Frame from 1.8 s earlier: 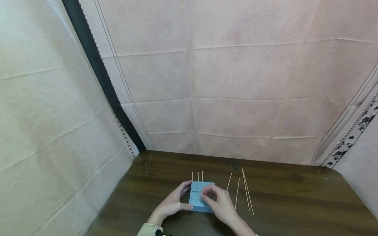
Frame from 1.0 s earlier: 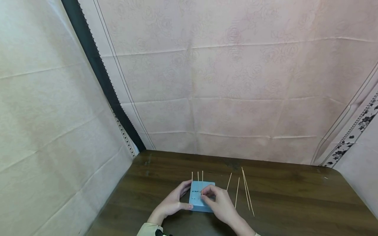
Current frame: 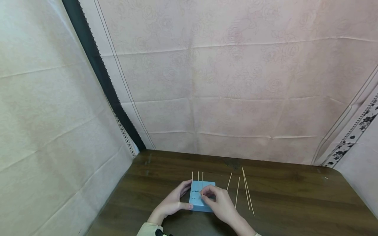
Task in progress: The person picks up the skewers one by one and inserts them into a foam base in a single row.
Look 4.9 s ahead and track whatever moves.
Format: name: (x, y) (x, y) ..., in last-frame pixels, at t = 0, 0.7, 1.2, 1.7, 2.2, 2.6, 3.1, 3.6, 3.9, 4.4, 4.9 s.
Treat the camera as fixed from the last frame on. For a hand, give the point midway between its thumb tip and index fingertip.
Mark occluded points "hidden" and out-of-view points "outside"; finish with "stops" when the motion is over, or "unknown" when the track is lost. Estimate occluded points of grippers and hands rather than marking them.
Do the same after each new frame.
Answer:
right hand: (199, 196) (199, 196) (200, 196) (201, 195) (204, 192) (221, 184) (242, 181) (247, 186) stops

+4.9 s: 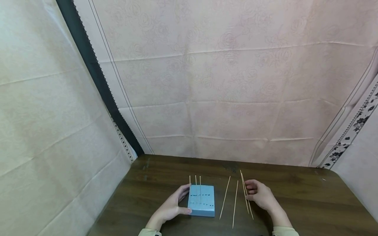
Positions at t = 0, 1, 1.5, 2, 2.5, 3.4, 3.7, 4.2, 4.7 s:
thin bamboo skewer: (247, 196) (249, 196) (250, 196) (250, 197) (251, 195) (253, 190) (253, 188) (253, 183) (252, 177)
right hand: (244, 190) (246, 190) (246, 190) (247, 190) (249, 189) (250, 186) (249, 185) (247, 183) (248, 174)

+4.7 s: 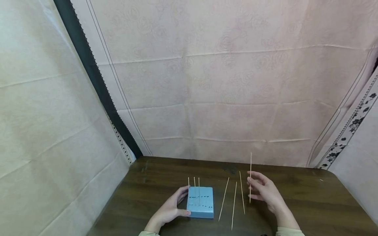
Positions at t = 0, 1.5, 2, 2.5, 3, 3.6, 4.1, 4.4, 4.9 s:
thin bamboo skewer: (250, 178) (216, 179) (211, 182) (211, 182) (210, 183) (207, 185) (206, 188) (205, 189) (203, 191)
right hand: (246, 175) (211, 184) (205, 187) (205, 187) (204, 188) (202, 193) (201, 196) (201, 198) (200, 199)

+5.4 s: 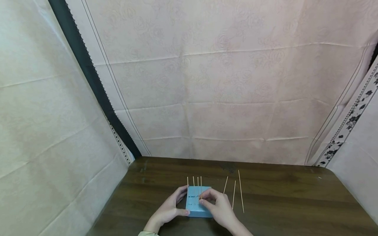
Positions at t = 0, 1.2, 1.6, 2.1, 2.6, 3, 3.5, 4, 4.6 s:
right hand: (198, 199) (198, 200) (198, 201) (198, 201) (198, 199) (198, 198) (201, 196) (218, 187) (238, 188)

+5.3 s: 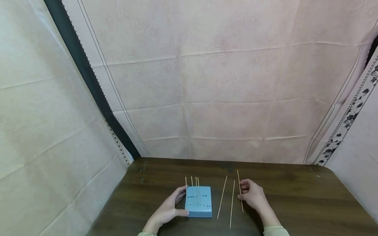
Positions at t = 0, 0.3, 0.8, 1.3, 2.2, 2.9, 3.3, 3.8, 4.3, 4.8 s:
thin bamboo skewer: (240, 191) (240, 191) (240, 192) (242, 192) (236, 183) (221, 178) (212, 179) (208, 184) (206, 187) (206, 190)
right hand: (238, 190) (238, 191) (238, 191) (240, 189) (233, 183) (217, 180) (207, 184) (204, 191) (202, 194) (202, 199)

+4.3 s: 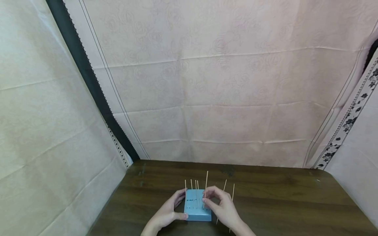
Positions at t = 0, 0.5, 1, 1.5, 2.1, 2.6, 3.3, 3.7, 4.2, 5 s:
right hand: (202, 197) (201, 202) (201, 204) stops

